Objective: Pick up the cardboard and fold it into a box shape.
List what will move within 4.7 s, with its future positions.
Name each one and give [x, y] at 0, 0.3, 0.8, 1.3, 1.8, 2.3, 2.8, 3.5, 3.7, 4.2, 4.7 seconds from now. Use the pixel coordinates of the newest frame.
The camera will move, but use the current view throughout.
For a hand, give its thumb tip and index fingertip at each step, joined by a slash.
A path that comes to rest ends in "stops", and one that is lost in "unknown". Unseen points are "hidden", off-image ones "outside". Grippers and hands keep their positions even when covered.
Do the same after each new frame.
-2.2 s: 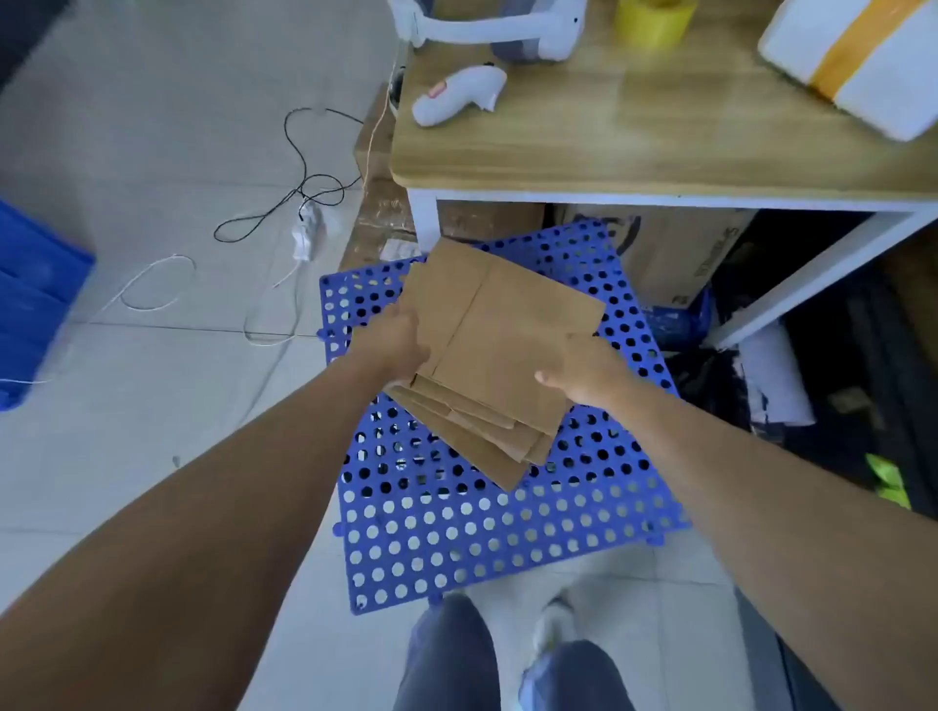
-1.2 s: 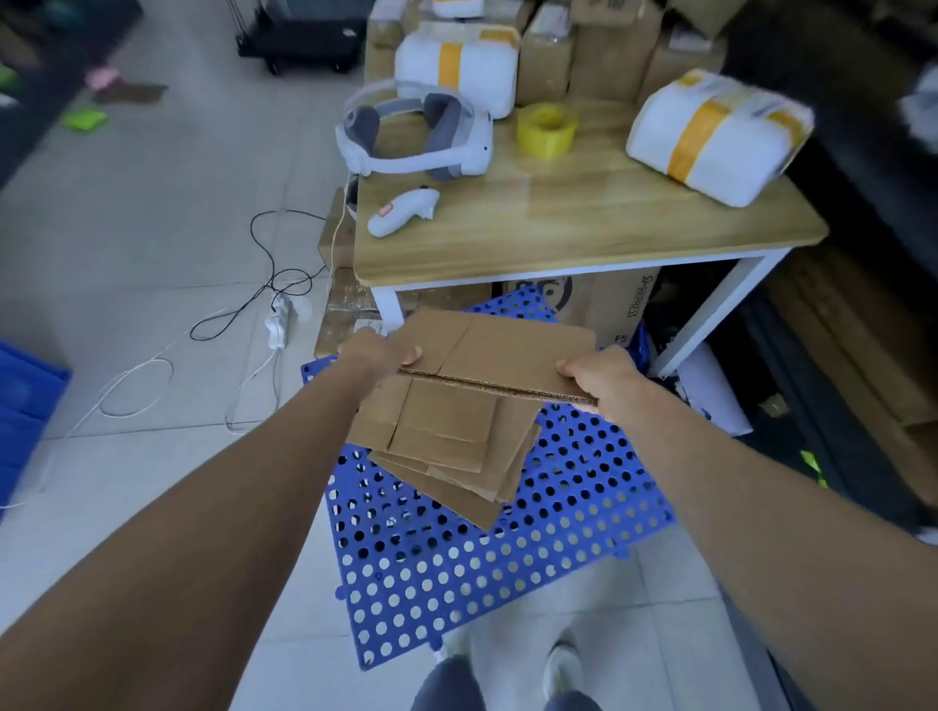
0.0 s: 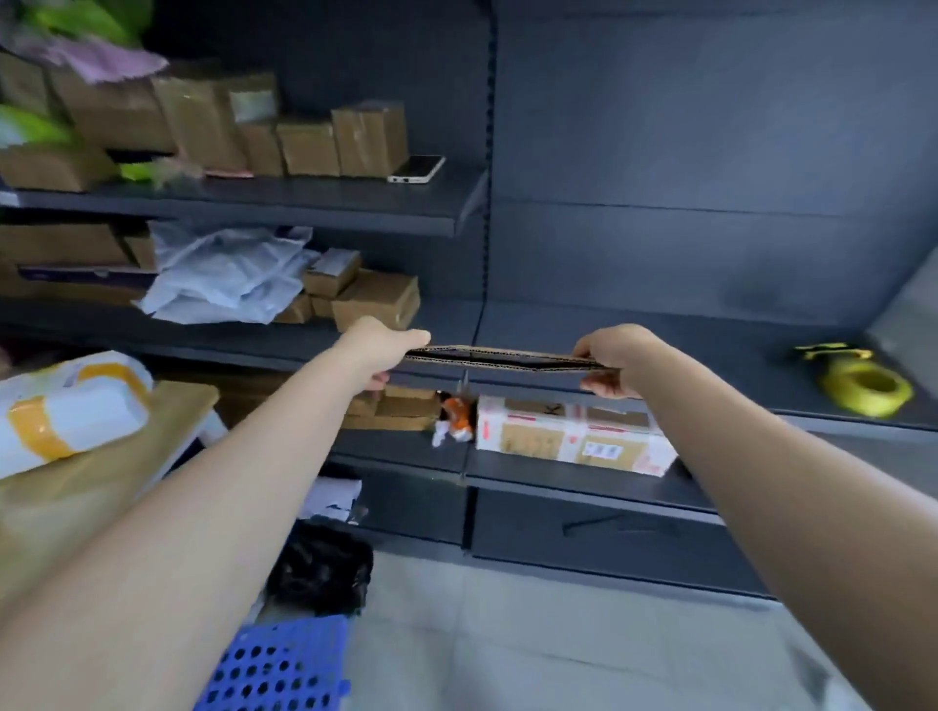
brown cardboard box: [506, 358] [627, 322] [652, 308] [640, 303] [650, 302] [646, 300] [638, 297] [640, 286] [642, 290] [649, 306] [647, 308]
left hand: [429, 328]/[399, 339] [562, 285]/[528, 295] [612, 272]/[564, 282] [614, 266]/[579, 280] [623, 269]/[589, 287] [624, 265]/[594, 287] [629, 260]/[598, 278] [613, 250]/[600, 250] [605, 246]/[595, 255] [612, 261]/[601, 261] [614, 280]/[615, 270]
right hand: [575, 358]/[586, 349] [697, 332]/[709, 334] [719, 310]/[713, 312] [714, 302]/[716, 304] [712, 285]/[713, 289] [700, 266]/[720, 277] [678, 258]/[708, 279] [685, 281]/[687, 275] [701, 285]/[682, 283] [710, 289]/[693, 294] [708, 291]/[691, 296]

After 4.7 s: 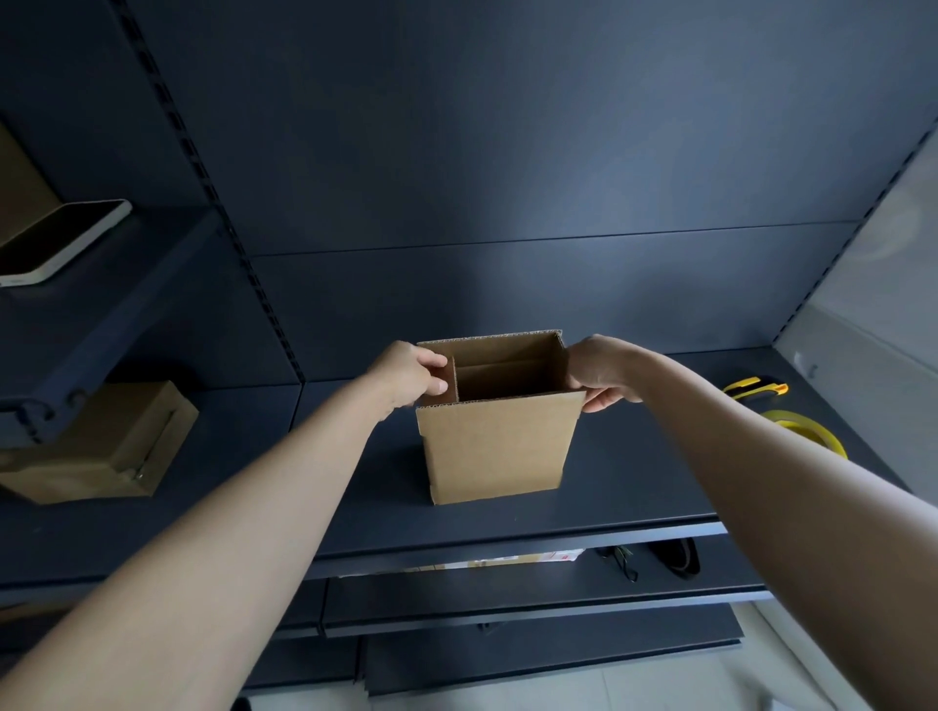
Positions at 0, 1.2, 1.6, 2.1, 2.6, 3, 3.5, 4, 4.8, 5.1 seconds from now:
left hand: [441, 385]/[445, 359] [450, 406]/[447, 360] [452, 404]/[450, 364] [454, 373]/[457, 388] [466, 412]/[460, 397] [467, 395]/[464, 404] [458, 377]/[463, 402] [464, 400]/[448, 402] [459, 408]/[463, 383] [462, 402]/[463, 387]
right hand: [579, 385]/[558, 387] [527, 372]/[538, 344] [545, 398]/[537, 361] [556, 373]/[542, 353] [545, 314]/[539, 352] [539, 314]/[542, 348] [560, 400]/[545, 352] [547, 318]/[541, 350] [535, 378]/[539, 359] [537, 381]/[537, 362]

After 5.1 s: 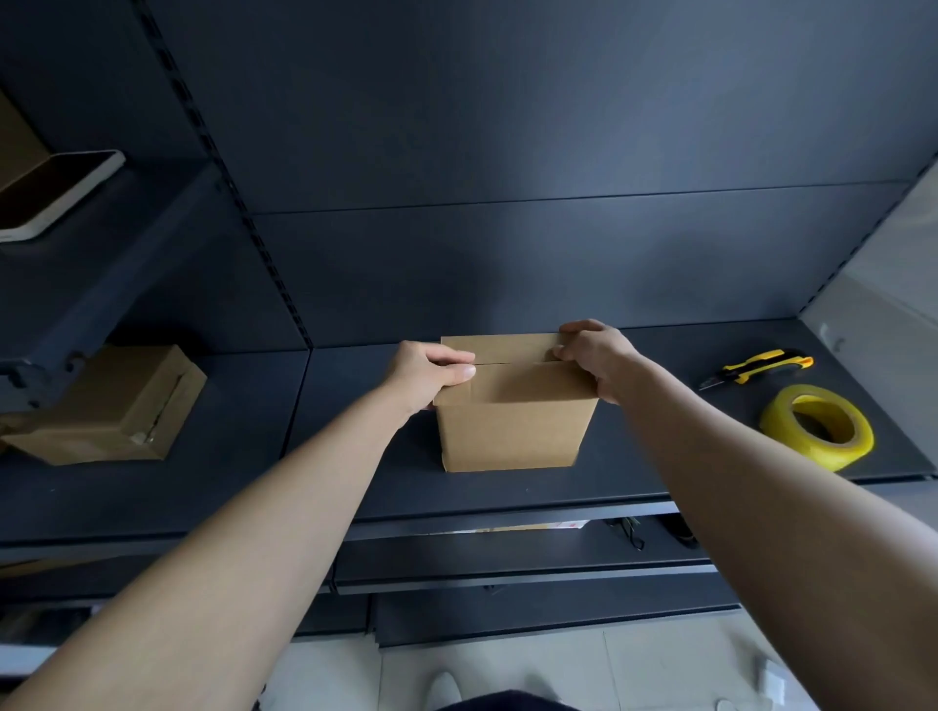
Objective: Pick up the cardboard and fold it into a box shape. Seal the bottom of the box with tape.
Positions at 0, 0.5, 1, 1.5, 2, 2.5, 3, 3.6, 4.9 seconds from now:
brown cardboard box: [513, 405] [509, 403] [512, 403] [568, 402] [621, 402] [617, 400] [603, 406] [589, 408] [589, 408]
yellow tape roll: [818, 425] [818, 425] [818, 425] [818, 425] [836, 425] [818, 383] [669, 312] [634, 317] [634, 326]
left hand: [475, 370]/[476, 355] [481, 361]/[473, 362] [503, 351]/[504, 352] [562, 362]/[571, 344] [601, 353]/[611, 335] [595, 359]/[607, 339] [589, 362]/[593, 352] [579, 269]/[568, 312] [569, 311]/[568, 322]
right hand: [553, 351]/[553, 330] [551, 340]/[566, 320] [549, 340]/[567, 320] [656, 343]/[662, 347] [790, 426]/[794, 417] [804, 370]/[795, 379] [659, 269]/[647, 275] [600, 274]/[616, 292] [599, 289]/[601, 294]

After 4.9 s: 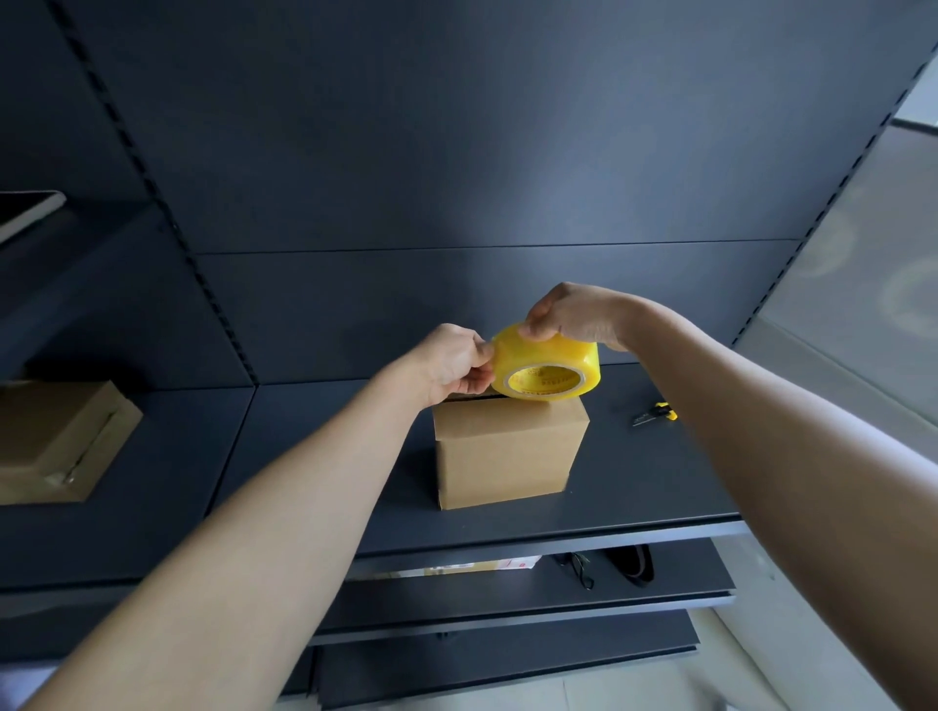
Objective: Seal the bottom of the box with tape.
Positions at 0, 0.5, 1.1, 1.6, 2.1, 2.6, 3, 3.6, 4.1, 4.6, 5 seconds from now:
yellow tape roll: [545, 364] [540, 363] [525, 363] [519, 360] [514, 364] [562, 370] [575, 371] [532, 370] [527, 362] stops
left hand: [493, 349]/[489, 360] [487, 312]/[484, 324] [464, 323]/[465, 365] [455, 359]/[464, 356] [457, 371]/[466, 365] [454, 371]/[459, 374] [454, 370]/[459, 374] [397, 393]/[400, 395] [411, 421]/[414, 431] [421, 434]/[425, 443] [485, 436]/[454, 376]
right hand: [517, 329]/[523, 334] [503, 327]/[534, 335] [473, 324]/[503, 332] [471, 318]/[507, 337] [459, 317]/[513, 338] [504, 336]/[550, 341] [508, 360]/[532, 336] [470, 370]/[480, 342] stops

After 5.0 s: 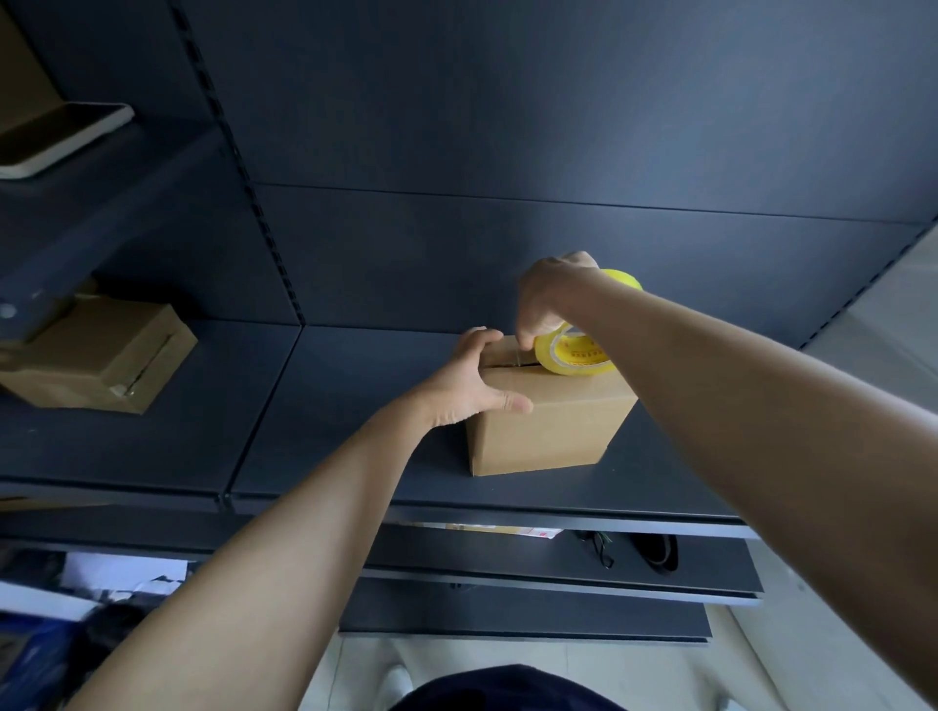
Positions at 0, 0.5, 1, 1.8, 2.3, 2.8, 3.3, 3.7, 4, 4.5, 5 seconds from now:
yellow tape roll: [585, 328] [596, 330] [635, 327] [690, 341] [715, 350] [715, 344] [716, 335] [708, 336] [720, 328] [703, 323] [656, 325]
left hand: [529, 402]/[502, 336] [527, 407]/[505, 325] [522, 407]/[503, 321] [518, 406]/[507, 324] [512, 406]/[503, 325] [530, 372]/[528, 346] [515, 347]/[494, 336] [539, 353]/[527, 319] [524, 375]/[522, 360] [519, 376]/[498, 332] [517, 378]/[491, 321]
right hand: [517, 335]/[528, 305] [529, 311]/[591, 299] [557, 309]/[621, 297] [604, 334]/[662, 314] [632, 341]/[683, 324] [630, 333]/[682, 320] [631, 320]/[684, 309] [620, 322]/[672, 310] [629, 310]/[688, 300] [616, 306]/[675, 292] [576, 301]/[631, 298]

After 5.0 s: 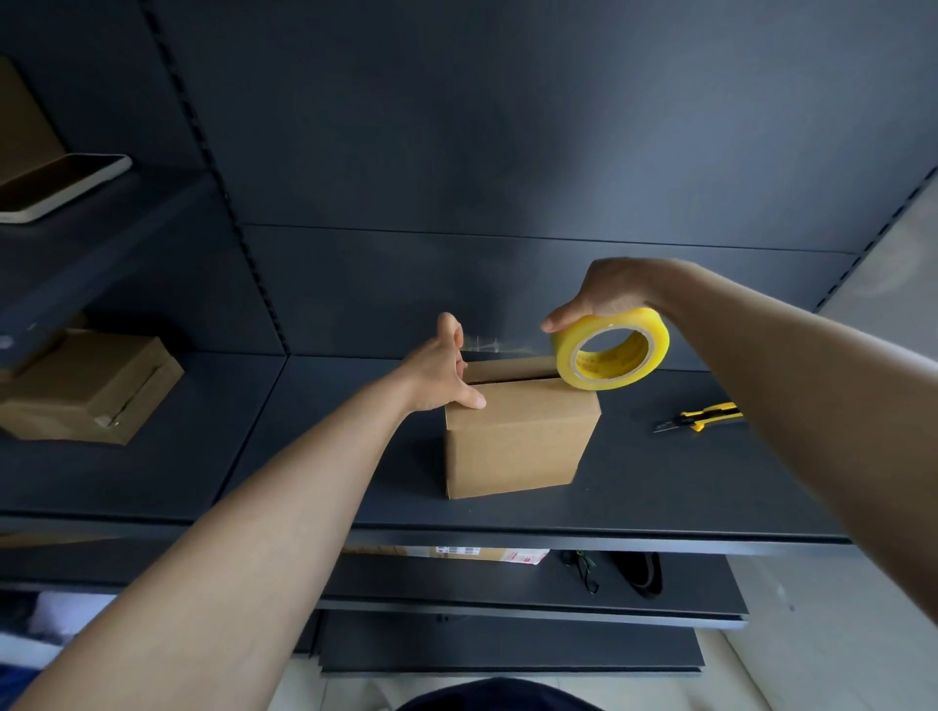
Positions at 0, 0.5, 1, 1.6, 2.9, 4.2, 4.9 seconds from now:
yellow tape roll: [611, 347] [583, 354] [581, 355] [578, 354] [571, 356] stops
left hand: [487, 400]/[462, 347] [482, 403]/[462, 353] [427, 356]/[443, 365] [413, 365]/[423, 373] [384, 374]/[391, 377] [433, 429]/[421, 423] [476, 356]/[457, 361]
right hand: [538, 327]/[589, 323] [514, 327]/[562, 330] [512, 332]/[561, 331] [507, 333]/[555, 331] [498, 341]/[543, 337] stops

